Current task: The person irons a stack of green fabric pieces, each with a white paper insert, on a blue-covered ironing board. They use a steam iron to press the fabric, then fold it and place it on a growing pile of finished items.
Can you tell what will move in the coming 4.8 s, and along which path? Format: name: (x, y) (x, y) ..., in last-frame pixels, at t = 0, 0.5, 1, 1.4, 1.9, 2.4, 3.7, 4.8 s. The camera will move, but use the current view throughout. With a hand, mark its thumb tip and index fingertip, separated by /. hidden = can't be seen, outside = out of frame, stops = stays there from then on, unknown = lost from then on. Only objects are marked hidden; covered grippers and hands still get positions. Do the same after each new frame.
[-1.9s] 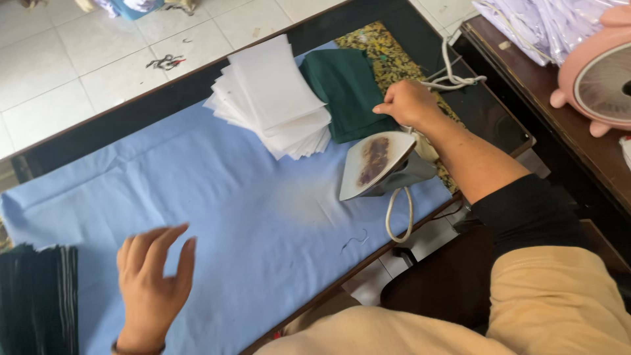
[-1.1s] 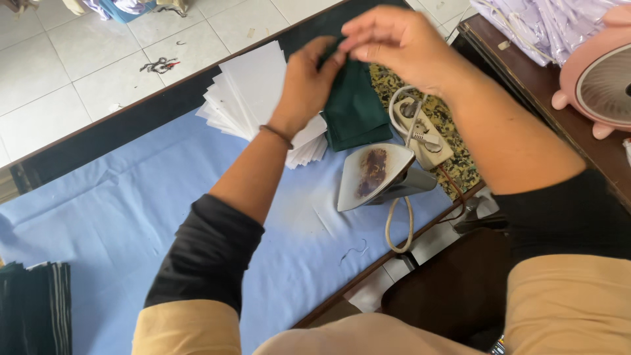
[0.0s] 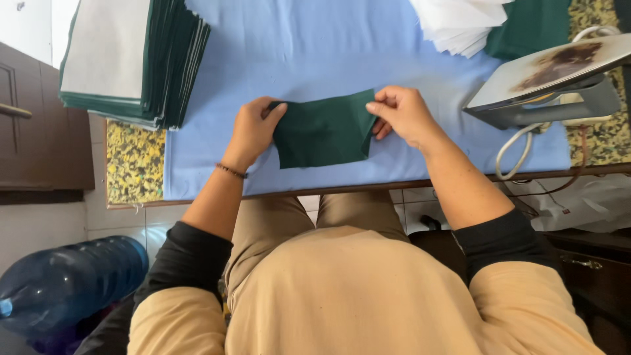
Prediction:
dark green fabric piece: (323, 130) (328, 114) stops
white interfacing sheet: (463, 5) (463, 5) (463, 5) outside outside (328, 112) stops
left hand: (282, 104)/(281, 104) (291, 129)/(287, 128) (287, 146)/(288, 145) (287, 143)/(288, 142) (280, 121)/(281, 110) (290, 115)/(249, 74) (281, 127)/(280, 104) (285, 130)/(279, 102)
right hand: (369, 107)/(372, 104) (372, 124)/(378, 120) (479, 4)/outside (470, 8)/outside (457, 5)/outside (386, 86)/(390, 79) (372, 107)/(373, 103) (374, 113)/(376, 104)

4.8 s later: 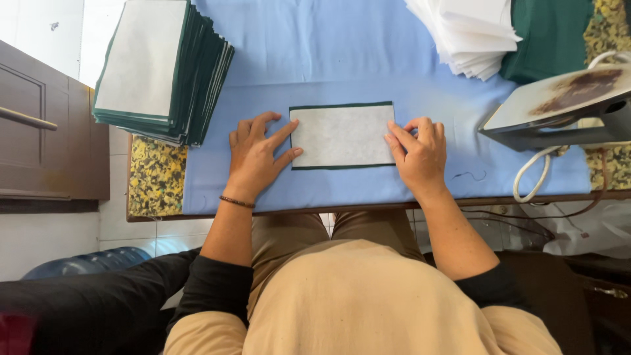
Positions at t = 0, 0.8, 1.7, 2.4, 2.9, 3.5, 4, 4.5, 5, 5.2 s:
grey electric iron: (564, 106) (564, 106) (571, 110) (547, 88) (379, 124) (370, 122) (332, 127) (330, 145) (329, 150) (343, 149)
left hand: (300, 150)/(296, 122) (299, 149)/(295, 123) (298, 149)/(295, 123) (300, 149)/(296, 124) (298, 148)/(293, 120) (297, 153)/(273, 109) (238, 154)/(226, 133) (237, 154)/(232, 144) stops
right hand: (388, 135)/(390, 126) (578, 150)/(605, 137) (576, 133)/(605, 114) (560, 91)/(582, 88) (350, 107)/(378, 101) (333, 112)/(366, 101) (290, 129)/(320, 115) (287, 158)/(315, 139) (292, 168)/(318, 146) (311, 170)/(333, 147)

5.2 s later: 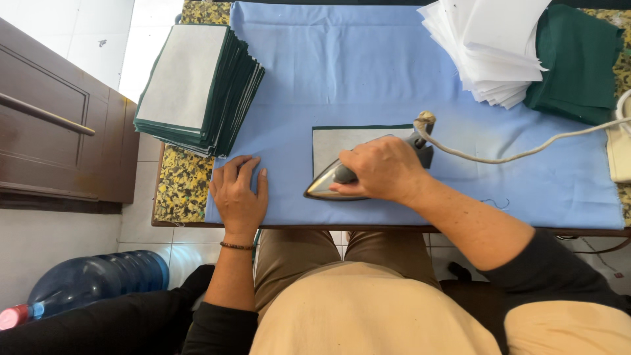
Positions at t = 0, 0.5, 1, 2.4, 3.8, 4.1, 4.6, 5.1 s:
grey electric iron: (367, 172) (371, 162) (352, 138) (422, 136) (360, 176) (385, 177) (426, 159) (401, 140)
left hand: (262, 169)/(257, 162) (261, 170)/(258, 162) (317, 186)/(316, 173) (336, 164)/(323, 128) (267, 155)/(270, 151) (268, 157)/(270, 153) stops
right hand: (334, 191)/(357, 169) (334, 172)/(363, 156) (312, 132)/(342, 121) (391, 118)/(424, 117) (324, 188)/(350, 173) (354, 191)/(379, 173) (391, 151)/(429, 144) (366, 134)/(398, 124)

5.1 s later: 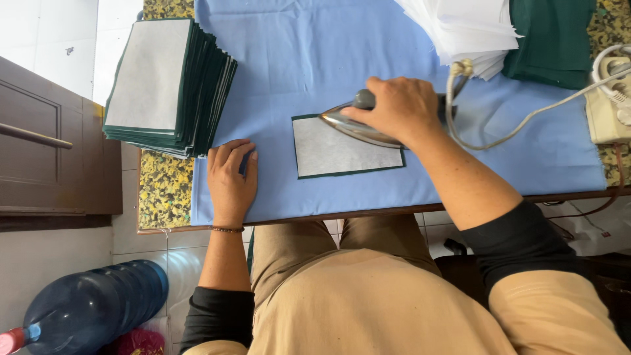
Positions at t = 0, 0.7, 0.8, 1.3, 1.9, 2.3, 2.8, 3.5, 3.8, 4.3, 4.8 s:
grey electric iron: (383, 120) (332, 132) (334, 131) (336, 134) (336, 134) (336, 134) (336, 134) (336, 134) (336, 134) (353, 123) (371, 129)
white iron power cord: (523, 122) (523, 122) (523, 122) (513, 105) (505, 111) (497, 115) (508, 137) (532, 182) (514, 172) stops
left hand: (253, 151)/(253, 147) (244, 153)/(248, 144) (243, 152)/(248, 143) (245, 152)/(249, 143) (251, 153)/(255, 147) (250, 154)/(254, 148) (256, 154)/(260, 149) (258, 155)/(261, 149) (273, 174)/(280, 169) (303, 192)/(302, 176) (297, 194)/(297, 178)
right hand: (345, 117)/(377, 104) (290, 124)/(316, 124) (292, 125)/(316, 118) (422, 108)/(424, 107) outside outside unknown

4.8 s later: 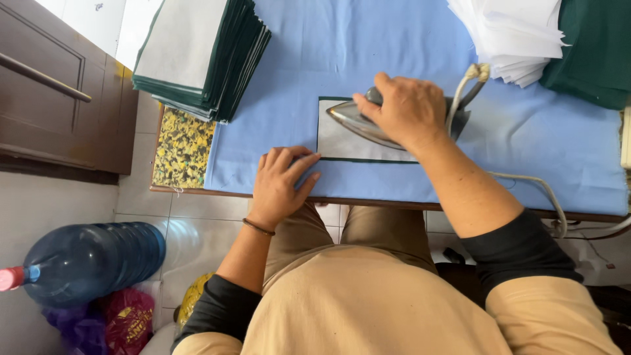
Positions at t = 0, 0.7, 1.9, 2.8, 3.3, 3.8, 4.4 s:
grey electric iron: (394, 118) (386, 124) (373, 144) (372, 144) (372, 143) (372, 143) (396, 138)
left hand: (313, 171)/(316, 155) (161, 141)/(163, 164) (162, 196)/(172, 206) (284, 260)/(286, 259) (260, 179)/(270, 173) (284, 144)/(285, 141) (304, 161)/(319, 150)
right hand: (357, 101)/(388, 98) (350, 113)/(376, 109) (336, 131)/(367, 133) (335, 129)/(365, 133) (331, 133)/(363, 135) (332, 135)/(360, 134) (358, 122)/(387, 122)

